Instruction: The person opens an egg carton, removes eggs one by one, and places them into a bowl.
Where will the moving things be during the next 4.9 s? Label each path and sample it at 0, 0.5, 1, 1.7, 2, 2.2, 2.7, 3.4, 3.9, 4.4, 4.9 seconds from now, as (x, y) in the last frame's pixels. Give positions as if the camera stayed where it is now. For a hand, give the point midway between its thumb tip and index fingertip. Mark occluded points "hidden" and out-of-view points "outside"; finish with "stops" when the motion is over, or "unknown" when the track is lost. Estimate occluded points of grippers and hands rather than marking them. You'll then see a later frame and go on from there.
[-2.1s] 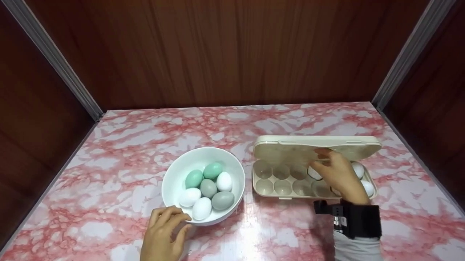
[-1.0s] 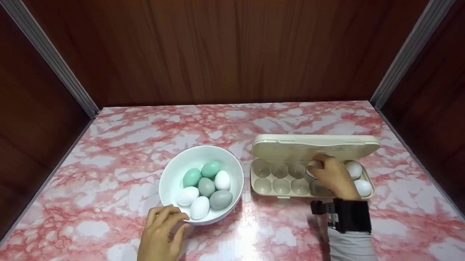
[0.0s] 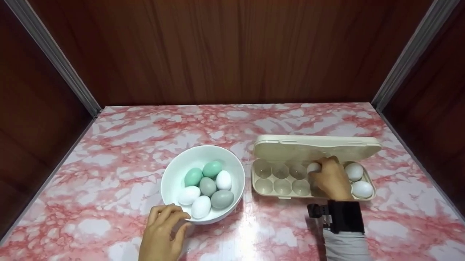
white egg: (315, 170) (315, 170) (315, 168) (315, 166) (315, 165) (315, 165) (307, 164) (289, 165) (268, 169) (248, 177) (232, 173)
right hand: (318, 168) (317, 167) (316, 165) (316, 163) (316, 161) (315, 161) (307, 159) (291, 162) (270, 166) (249, 176) (234, 171)

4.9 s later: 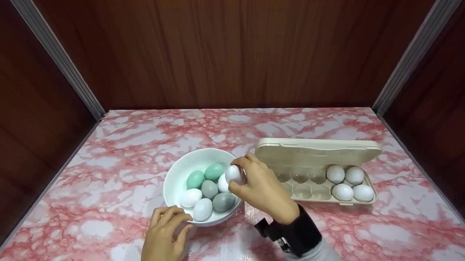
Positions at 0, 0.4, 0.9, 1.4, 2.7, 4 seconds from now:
white egg: (234, 175) (215, 168) (196, 161) (198, 175) (196, 180) (196, 180)
right hand: (236, 173) (217, 168) (200, 163) (204, 172) (215, 156) (337, 162)

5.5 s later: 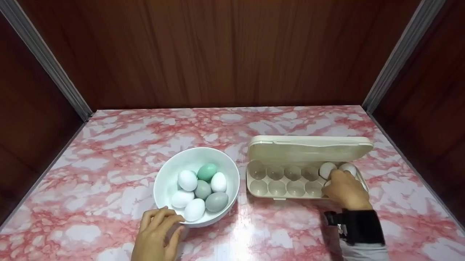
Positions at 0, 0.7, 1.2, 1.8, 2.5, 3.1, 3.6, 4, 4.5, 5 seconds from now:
white egg: (331, 186) (329, 181) (316, 175) (292, 178) (259, 184) (236, 180) (221, 167) (209, 160) (204, 156) (208, 175)
right hand: (331, 187) (328, 178) (312, 172) (291, 176) (258, 181) (235, 176) (219, 165) (208, 160) (205, 154) (208, 170)

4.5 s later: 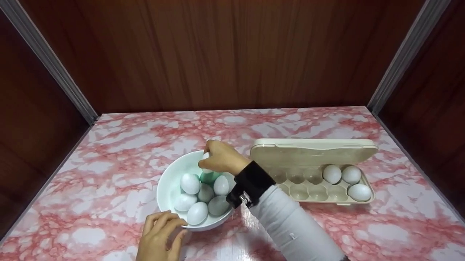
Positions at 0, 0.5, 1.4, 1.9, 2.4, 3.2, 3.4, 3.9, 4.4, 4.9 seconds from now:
white egg: (206, 160) (210, 178) stops
right hand: (207, 158) (210, 174) (215, 163) (234, 156) (280, 157) (337, 159) (338, 160) (333, 167) stops

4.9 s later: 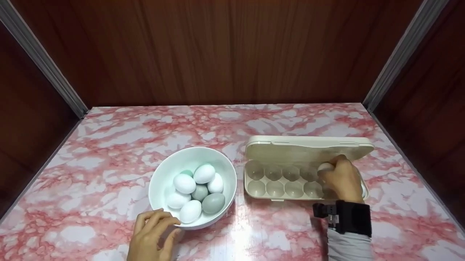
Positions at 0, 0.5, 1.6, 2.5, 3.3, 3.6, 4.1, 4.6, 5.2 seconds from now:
white egg: (325, 170) (327, 169) (323, 167) (306, 165) (288, 166) (281, 167) (265, 169) (257, 171) (237, 172)
right hand: (329, 167) (327, 164) (325, 159) (309, 158) (290, 161) (283, 163) (267, 165) (260, 166) (237, 169)

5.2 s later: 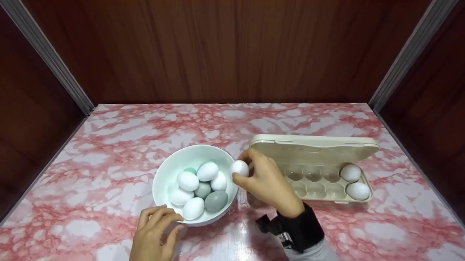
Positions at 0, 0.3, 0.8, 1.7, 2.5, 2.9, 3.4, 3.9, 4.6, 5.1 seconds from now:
white egg: (240, 170) (223, 162) (200, 158) (193, 187) (194, 189) (198, 192) stops
right hand: (240, 167) (224, 158) (202, 157) (195, 185) (195, 184) (205, 171) (243, 165) (273, 169) (338, 166) (358, 165)

